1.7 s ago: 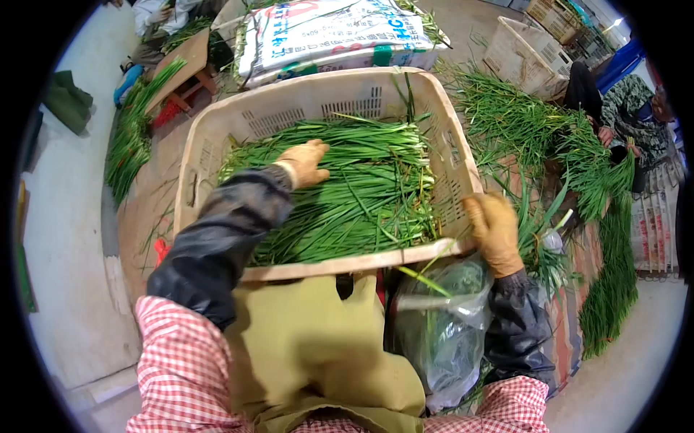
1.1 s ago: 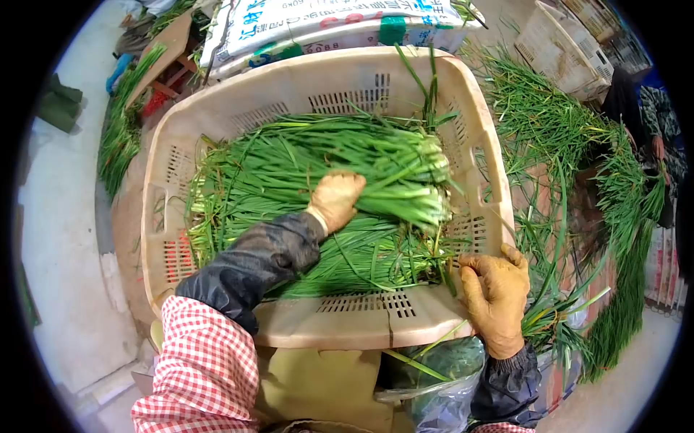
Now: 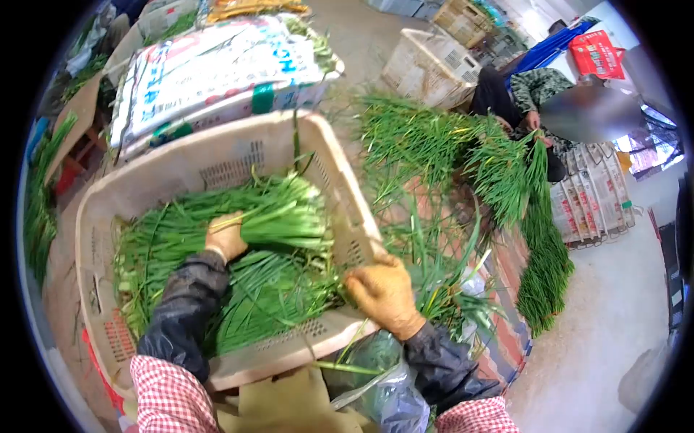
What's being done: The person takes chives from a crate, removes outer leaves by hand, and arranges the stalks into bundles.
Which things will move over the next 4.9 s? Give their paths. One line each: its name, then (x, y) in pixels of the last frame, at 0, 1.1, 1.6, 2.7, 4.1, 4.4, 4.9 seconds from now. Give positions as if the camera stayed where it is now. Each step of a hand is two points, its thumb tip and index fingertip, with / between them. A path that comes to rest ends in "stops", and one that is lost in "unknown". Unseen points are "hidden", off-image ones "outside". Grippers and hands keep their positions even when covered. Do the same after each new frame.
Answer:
beige plastic crate: (228, 254) (194, 257) stops
large bunch of chives: (249, 216) (242, 229) (248, 149) outside (156, 411) outside (296, 424)
leafy weed sprig: hidden hidden hidden outside (510, 418) hidden hidden
left hand: (241, 240)/(238, 219) (232, 265)/(221, 218) (232, 230)/(162, 158) outside/(191, 405) unknown
right hand: (351, 281)/(353, 278) (292, 161)/(288, 160) (301, 136)/(298, 137) outside/(220, 361) (514, 428)/(527, 408) outside (327, 404)/(300, 402)

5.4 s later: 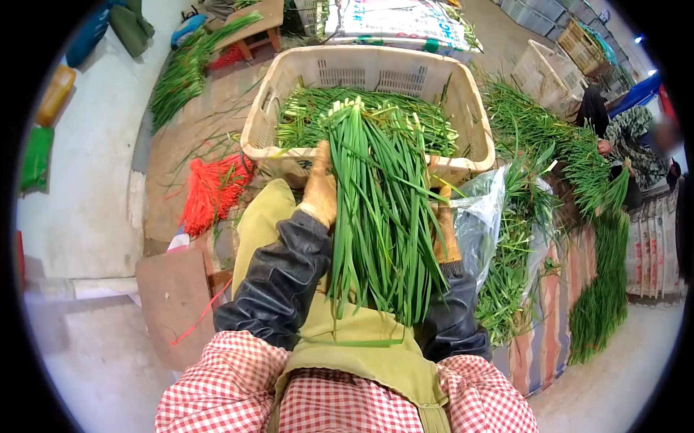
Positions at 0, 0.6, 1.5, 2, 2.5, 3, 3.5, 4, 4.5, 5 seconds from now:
large bunch of chives: (380, 211) (377, 190) (197, 211) (227, 216) (210, 205) (242, 79) (467, 224) (475, 224) (477, 255) (356, 252)
left hand: (320, 146)/(356, 155) (406, 194)/(415, 191) (177, 197)/(190, 179) (208, 179)/(219, 168) (230, 185)/(225, 173) (212, 43)/(228, 25) (396, 249)/(406, 234) (397, 173)/(416, 146) (432, 138)/(498, 163) (245, 267)/(266, 237)
right hand: (446, 191)/(414, 186) (364, 234)/(392, 199) (199, 199)/(206, 178) (244, 186)/(248, 174) (221, 194)/(223, 185) (400, 115)/(391, 88) (506, 252)/(490, 226) (510, 268)/(505, 239) (534, 244)/(518, 224) (553, 261)/(548, 260)

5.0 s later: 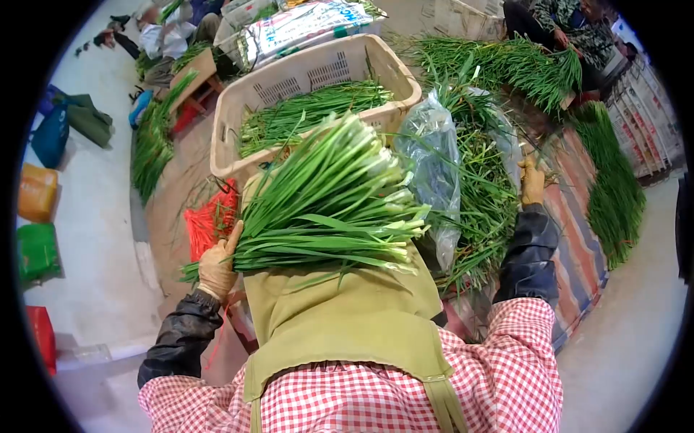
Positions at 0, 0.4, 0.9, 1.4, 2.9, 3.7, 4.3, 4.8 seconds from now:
large bunch of chives: (320, 211) (330, 203) (327, 184) (344, 208) (350, 221) (336, 225) (326, 228) (325, 224)
left hand: (232, 256)/(239, 221) (263, 266)/(253, 226) (259, 232)/(244, 188) (260, 255)/(259, 215) (263, 257)/(266, 219) unknown
right hand: (525, 154)/(521, 158) (410, 200)/(402, 190) (397, 144)/(389, 124) (490, 181)/(481, 197) (571, 134)/(565, 136) unknown

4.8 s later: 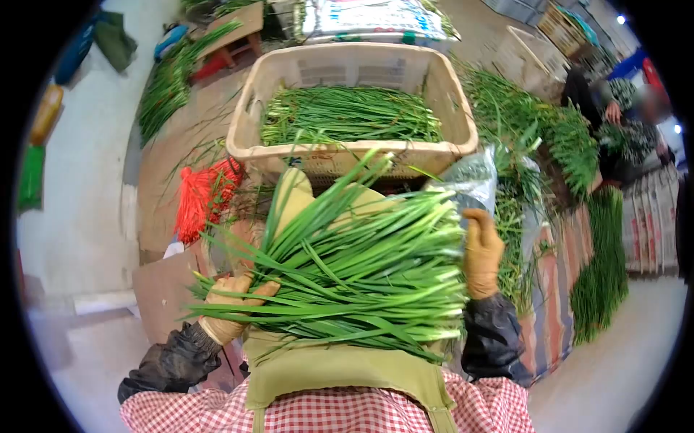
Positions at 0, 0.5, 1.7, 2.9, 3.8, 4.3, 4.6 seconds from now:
large bunch of chives: (352, 265) (355, 271) (336, 283) (337, 270) (349, 256) (360, 252) (353, 249)
left hand: (260, 303)/(271, 284) (264, 301)/(276, 285) (265, 302)/(276, 287) (251, 291)/(257, 259) (255, 317)/(256, 238) (261, 288)/(263, 239) (257, 287)/(251, 246)
right hand: (475, 219)/(472, 213) (447, 152)/(435, 123) (308, 186)/(304, 184) (356, 191)/(370, 172) (421, 235)/(429, 223) (486, 192)/(486, 181) (460, 179)/(449, 180)

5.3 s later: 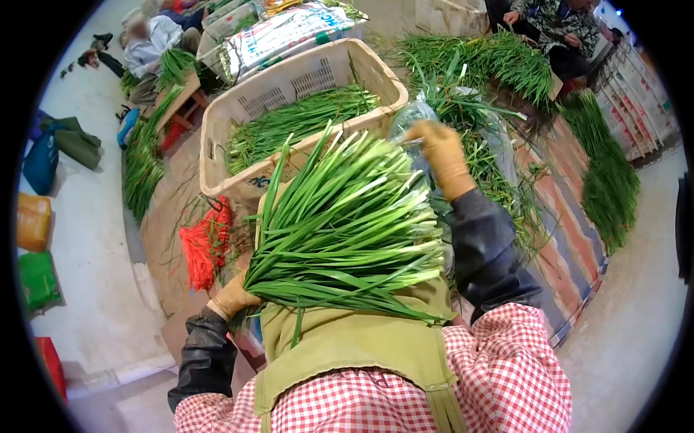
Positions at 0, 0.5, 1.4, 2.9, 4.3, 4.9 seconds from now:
large bunch of chives: (347, 233) (328, 225) (335, 219) (328, 236) stops
left hand: (269, 295)/(273, 270) (264, 287)/(253, 262) (270, 286)/(270, 264) (265, 300)/(254, 276) (264, 301)/(251, 284) (265, 302)/(253, 283)
right hand: (416, 132)/(412, 139) (394, 130)/(387, 128) (468, 157)/(467, 159) (457, 144)/(460, 140) (367, 114)/(376, 114) (390, 109)/(370, 100)

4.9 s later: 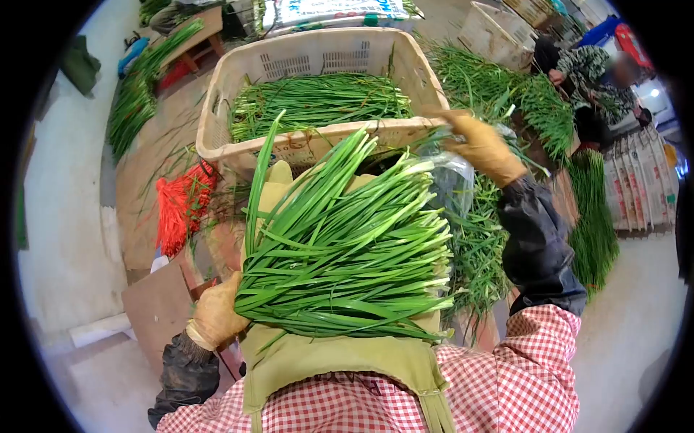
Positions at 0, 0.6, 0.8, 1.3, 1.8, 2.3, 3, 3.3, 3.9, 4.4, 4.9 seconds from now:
large bunch of chives: (342, 249) (345, 246) (344, 244) (347, 246) (349, 241) (346, 227) (344, 229) (343, 229) (349, 240) stops
loose chive leaves: hidden hidden hidden hidden hidden hidden (443, 213) (532, 169) hidden hidden hidden
left hand: (260, 305)/(247, 280) (263, 296)/(254, 274) (260, 293)/(250, 272) (262, 294)/(252, 267) (264, 290)/(260, 264) (268, 287)/(262, 257) (263, 288)/(252, 264) (262, 290)/(251, 262) (266, 301)/(256, 266) (263, 307)/(247, 276) (263, 312)/(247, 261)
right hand: (449, 134)/(433, 117) (410, 200)/(413, 212) (440, 191)/(438, 201) (411, 148)/(406, 149) (426, 148)/(418, 152) (457, 158)/(453, 158) (447, 232)/(444, 234) (534, 188)/(530, 190) (445, 189)/(448, 175) (397, 160)/(397, 161) (508, 194)/(513, 194)

